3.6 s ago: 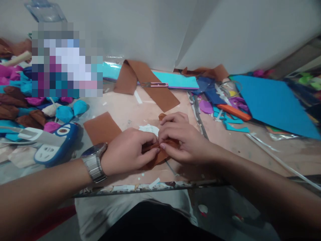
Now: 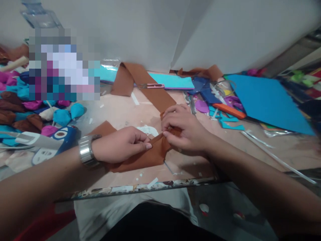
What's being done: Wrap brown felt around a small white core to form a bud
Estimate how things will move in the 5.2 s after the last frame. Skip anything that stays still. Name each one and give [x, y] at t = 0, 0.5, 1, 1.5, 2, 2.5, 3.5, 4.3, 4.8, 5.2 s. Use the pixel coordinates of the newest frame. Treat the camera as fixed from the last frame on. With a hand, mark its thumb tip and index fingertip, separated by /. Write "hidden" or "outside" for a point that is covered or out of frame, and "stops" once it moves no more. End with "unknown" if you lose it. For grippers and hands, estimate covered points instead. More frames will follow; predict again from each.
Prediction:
brown felt strip: [150, 156] [144, 159] [148, 164] [145, 165] [144, 164] [144, 162] [146, 161] [151, 157] stops
left hand: [154, 145]/[140, 153] [155, 149]/[143, 154] [153, 150]/[143, 158] [154, 148]/[142, 156] [153, 149]/[142, 157] [152, 147]/[149, 157] [153, 142]/[147, 153] [153, 148]/[149, 147] stops
right hand: [166, 132]/[167, 134] [167, 128]/[168, 129] [159, 144]/[159, 146] [156, 145]/[157, 144] [156, 144]/[154, 145] [157, 142]/[154, 145] [157, 140]/[157, 142] [160, 141]/[160, 144] stops

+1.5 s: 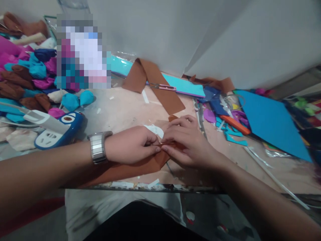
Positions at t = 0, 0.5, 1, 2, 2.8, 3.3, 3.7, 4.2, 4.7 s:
brown felt strip: [150, 163] [150, 163] [151, 160] [152, 160] [157, 156] [158, 156] [158, 158] [159, 158] [161, 159]
left hand: [162, 149]/[148, 154] [161, 149]/[149, 155] [161, 147]/[155, 156] [162, 142]/[153, 152] [160, 148]/[155, 146] [161, 142]/[155, 145] [162, 143]/[155, 147] [161, 146]/[157, 149] [162, 147]/[157, 152]

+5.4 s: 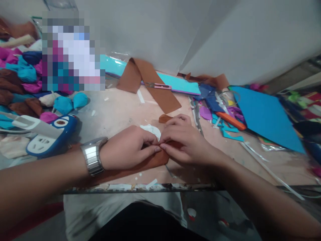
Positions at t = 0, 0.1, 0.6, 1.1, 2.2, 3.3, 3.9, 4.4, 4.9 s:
left hand: [160, 146]/[154, 154] [160, 146]/[154, 154] [160, 145]/[153, 155] [158, 144]/[154, 155] [162, 140]/[152, 154] [161, 140]/[156, 148] [156, 141]/[149, 145] [156, 140]/[150, 142] [159, 143]/[153, 149]
right hand: [164, 144]/[163, 146] [163, 142]/[163, 144] [164, 140]/[160, 141] [163, 140]/[159, 141] [165, 141]/[161, 142] [163, 138]/[163, 140] [164, 137]/[163, 139] [163, 139]/[162, 140] [166, 142]/[164, 144]

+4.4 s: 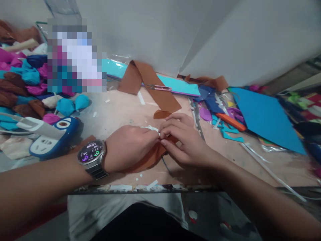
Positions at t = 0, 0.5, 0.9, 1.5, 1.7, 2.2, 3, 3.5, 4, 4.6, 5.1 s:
brown felt strip: [152, 157] [155, 160] [155, 161] [155, 162] [155, 163] [156, 163] [156, 162] [156, 162] [153, 161] [152, 162] [151, 163]
left hand: [156, 141]/[151, 143] [160, 144]/[153, 150] [160, 145]/[155, 153] [160, 149]/[154, 154] [160, 150]/[154, 154] [160, 149]/[154, 154] [158, 148]/[153, 154] [161, 148]/[152, 156] [155, 148]/[154, 157] [157, 149]/[159, 157] [159, 146]/[158, 154]
right hand: [164, 140]/[163, 141] [166, 143]/[164, 145] [166, 145]/[164, 147] [165, 145]/[164, 147] [165, 145]/[165, 148] [165, 146]/[164, 148] [165, 143]/[165, 146] [163, 144]/[165, 145] [164, 143]/[160, 143] stops

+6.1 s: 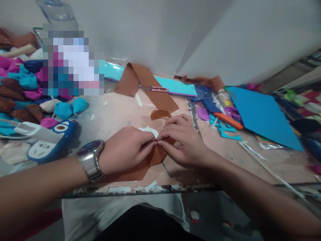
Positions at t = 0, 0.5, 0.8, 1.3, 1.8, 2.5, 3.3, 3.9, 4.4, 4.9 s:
left hand: [156, 144]/[150, 150] [160, 141]/[154, 151] [160, 139]/[155, 149] [156, 143]/[150, 150] [155, 144]/[150, 148] [156, 145]/[151, 150] [146, 144]/[154, 151] [158, 148]/[152, 157] [159, 146]/[151, 156] [160, 146]/[155, 156]
right hand: [160, 140]/[159, 142] [161, 140]/[159, 142] [161, 140]/[159, 140] [161, 142]/[160, 142] [162, 142]/[161, 144] [163, 143]/[163, 146] [167, 140]/[168, 143] [163, 143]/[164, 146] [165, 142]/[167, 145] [162, 143]/[160, 144]

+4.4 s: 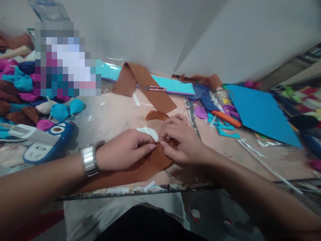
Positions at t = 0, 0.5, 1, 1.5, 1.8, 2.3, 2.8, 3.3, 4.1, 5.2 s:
brown felt strip: [151, 163] [149, 162] [148, 162] [147, 164] [148, 162] [149, 165] [151, 158] [149, 156] [150, 152] [145, 165]
left hand: [156, 146]/[149, 156] [157, 146]/[152, 156] [148, 148]/[150, 152] [157, 140]/[150, 153] [158, 147]/[152, 153] [154, 147]/[150, 154] [147, 142]/[140, 152] [146, 140]/[142, 149] [142, 137]/[138, 148] [155, 147]/[149, 157]
right hand: [162, 142]/[164, 145] [159, 143]/[157, 143] [159, 142]/[154, 144] [160, 141]/[156, 144] [159, 140]/[156, 141] [158, 144]/[158, 146] [161, 140]/[163, 144] [162, 138]/[163, 143] [164, 136]/[164, 139] [158, 146]/[155, 146]

